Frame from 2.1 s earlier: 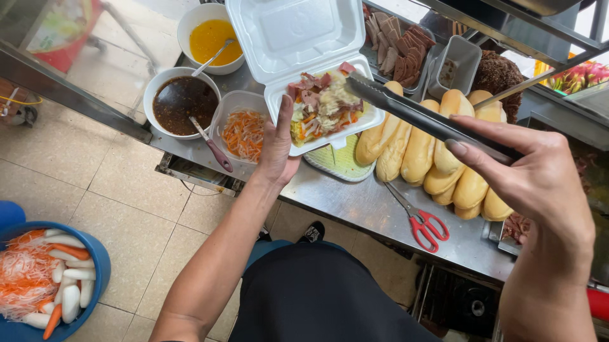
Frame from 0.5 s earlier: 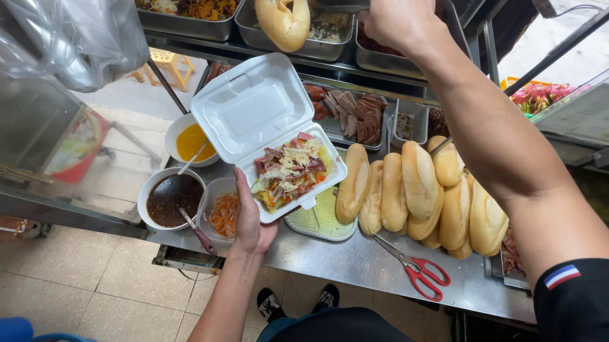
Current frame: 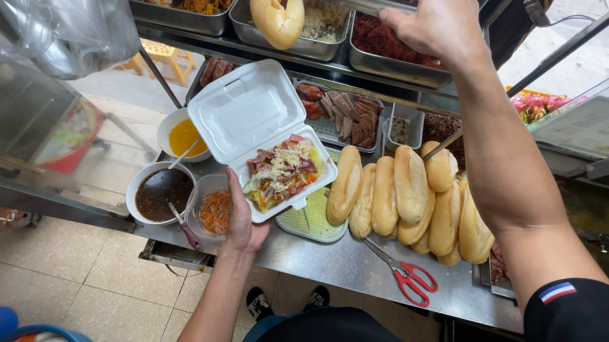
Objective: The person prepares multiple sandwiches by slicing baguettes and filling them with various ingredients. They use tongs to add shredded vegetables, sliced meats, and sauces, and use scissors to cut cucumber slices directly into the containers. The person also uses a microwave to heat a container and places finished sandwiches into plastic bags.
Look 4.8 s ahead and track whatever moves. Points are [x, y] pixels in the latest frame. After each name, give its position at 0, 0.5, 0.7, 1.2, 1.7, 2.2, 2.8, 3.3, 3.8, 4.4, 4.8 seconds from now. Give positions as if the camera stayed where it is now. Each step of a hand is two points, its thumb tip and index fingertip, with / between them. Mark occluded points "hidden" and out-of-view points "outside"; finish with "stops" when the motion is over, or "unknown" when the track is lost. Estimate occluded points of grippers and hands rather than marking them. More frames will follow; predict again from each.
white foam clamshell container: [264, 144] [262, 144] [264, 145] [271, 148] [273, 158] [243, 194] [142, 255] [105, 292] [88, 307] [76, 306] [82, 292]
metal tongs: [371, 5] [379, 11] [383, 14] [394, 30] [360, 180] [308, 259] [294, 232] [267, 268] stops
clump of pale shredded meat: hidden hidden hidden hidden [278, 166] [260, 217] [162, 289] [133, 332] hidden hidden hidden
metal ladle with maroon handle: [176, 214] [176, 214] [176, 214] [176, 214] [176, 214] [176, 214] [176, 214] [176, 214] [191, 202] [189, 172] [192, 170]
left hand: [227, 171]/[258, 155] [227, 171]/[258, 154] [231, 173]/[261, 155] [241, 174]/[268, 156] [243, 184]/[273, 165] [213, 229]/[241, 203] [105, 304]/[143, 260] outside/[104, 307] outside/[91, 322] outside/[91, 315] outside/[93, 308]

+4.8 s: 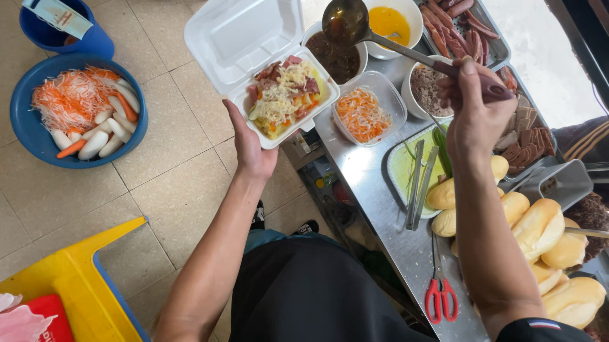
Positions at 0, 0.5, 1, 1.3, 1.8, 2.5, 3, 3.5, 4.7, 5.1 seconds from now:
white foam clamshell container: [266, 65] [269, 71] [244, 77] [261, 62] [239, 66] [254, 59] [262, 63] [265, 88] outside outside
metal ladle with maroon handle: [409, 52] [377, 107] [415, 104] [398, 132] [369, 76] [415, 64] [400, 82] [362, 89] hidden hidden
left hand: [227, 105]/[252, 84] [231, 112]/[261, 87] [198, 128]/[232, 93] [211, 108]/[248, 76] [200, 115]/[231, 87] [212, 104]/[243, 79] [218, 107]/[251, 79] [206, 112]/[253, 99] outside outside
right hand: [466, 67]/[457, 65] [456, 131]/[446, 130] [506, 171]/[507, 154] [491, 196]/[487, 176] [390, 96]/[390, 89] [473, 89]/[463, 85] [475, 117]/[461, 111] [370, 110]/[372, 101] outside outside

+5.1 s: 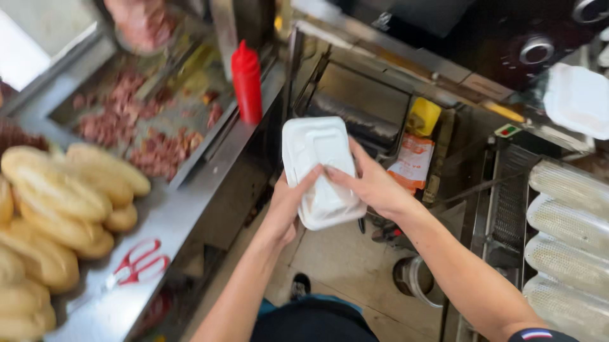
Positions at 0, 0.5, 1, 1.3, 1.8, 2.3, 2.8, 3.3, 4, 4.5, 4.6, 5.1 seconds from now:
white foam clamshell container: [324, 171] [446, 118] [434, 133] [432, 132] outside outside hidden hidden hidden hidden hidden hidden
black microwave door: [419, 33] [419, 33] [419, 33] outside outside outside outside [404, 16] hidden hidden hidden hidden
round silver microwave timer knob: [537, 49] [537, 49] [537, 49] [537, 49] [537, 49] [537, 49] [557, 24] [550, 46] hidden hidden hidden hidden
left hand: [307, 163]/[315, 152] [386, 129]/[387, 131] [394, 140]/[390, 146] [386, 140]/[393, 147] [207, 27]/outside [530, 8]/outside outside [470, 54]/[476, 32] [176, 292]/[186, 278] outside outside outside
right hand: [332, 167]/[340, 131] [518, 71]/[538, 59] [475, 100]/[510, 91] [418, 155]/[417, 144] outside outside [543, 20]/[574, 9] [478, 86]/[497, 73] [193, 264]/[189, 266] outside outside outside

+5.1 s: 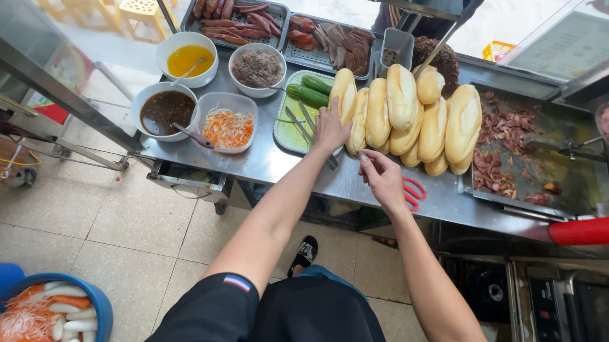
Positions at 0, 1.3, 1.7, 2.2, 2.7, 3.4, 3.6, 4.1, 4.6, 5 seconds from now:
golden baguette: [343, 98] [239, 120] [228, 101] [198, 95] [144, 112] [163, 113] [164, 116] [169, 100] [182, 74] [174, 75]
small metal spoon: [188, 71] [188, 71] [188, 71] [185, 75] [182, 79] [194, 71] [196, 76] [197, 63] [201, 55] [188, 106]
left hand: [351, 126]/[335, 98] [209, 126]/[213, 109] [189, 110]/[185, 85] [171, 109]/[164, 83] [158, 126]/[108, 98] [174, 126]/[116, 96] [175, 127]/[116, 98] [182, 119]/[124, 79] [189, 110]/[142, 66] [177, 114]/[138, 67]
right hand: [362, 160]/[357, 153] [237, 124]/[221, 89] [201, 120]/[196, 64] [192, 97]/[185, 39] [173, 68]/[163, 61] [191, 61]/[191, 59] [196, 66]/[196, 67] [213, 54]/[206, 55] [219, 48]/[211, 50] [219, 115]/[206, 106]

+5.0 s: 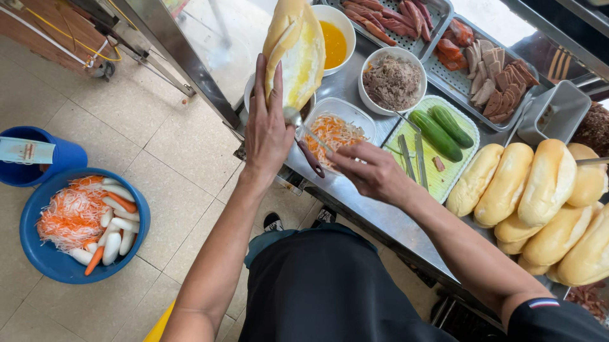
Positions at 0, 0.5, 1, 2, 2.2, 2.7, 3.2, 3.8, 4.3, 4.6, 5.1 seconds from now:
golden baguette: [295, 55] [298, 73] [334, 66] [340, 73] [365, 71] [371, 67] [364, 74] [353, 80] [460, 128] [552, 236] outside
small metal spoon: [316, 139] hidden hidden hidden [309, 52] stops
long metal spoon: [407, 120] [399, 107] [390, 93] [409, 101] [413, 87] [398, 106] [406, 113] [437, 73] [444, 114] [448, 136] [448, 136]
left hand: [289, 119]/[276, 65] [300, 126]/[271, 70] [323, 117]/[306, 60] [339, 127]/[319, 60] [357, 126]/[347, 57] [350, 128]/[350, 61] [350, 137]/[339, 67] [338, 141]/[330, 75] [421, 194]/[425, 114] [495, 247]/[528, 206] outside
right hand: [344, 158]/[335, 145] [344, 87]/[355, 59] [393, 106]/[393, 98] [431, 104]/[418, 101] [437, 109]/[430, 99] [431, 121]/[419, 119] [439, 115]/[424, 112] [460, 80]/[447, 78] [466, 156]/[476, 139] outside outside

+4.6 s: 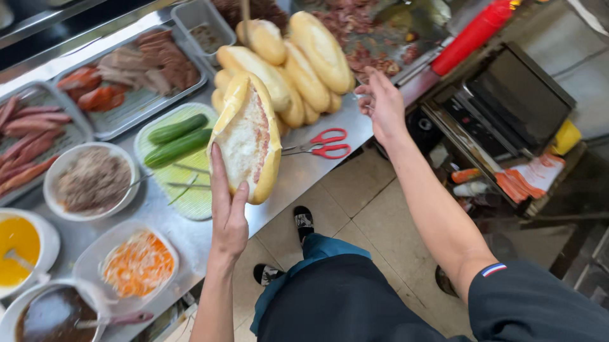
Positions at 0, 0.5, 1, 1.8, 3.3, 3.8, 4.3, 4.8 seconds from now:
golden baguette: [245, 138] [363, 74] [313, 71] [260, 132] [126, 125] stops
golden baguette: [259, 74] [259, 74] [259, 74] [259, 74] [239, 74] [284, 72] [262, 119] [130, 237]
red squeeze bottle: [471, 38] [475, 31] [438, 13] [358, 82] [451, 39] [467, 39] [467, 39] hidden
left hand: [246, 186]/[214, 145] [375, 114]/[346, 74] [342, 109]/[300, 78] [296, 159]/[230, 146] [266, 62]/[222, 52] [296, 75]/[272, 57] [280, 147]/[248, 125] [155, 280]/[103, 276]
right hand: [373, 80]/[365, 74] [478, 39]/[445, 43] [457, 15]/[446, 3] [338, 102]/[356, 64] [468, 36]/[438, 35] [447, 41]/[430, 40] [285, 129]/[270, 65] [160, 263]/[103, 254]

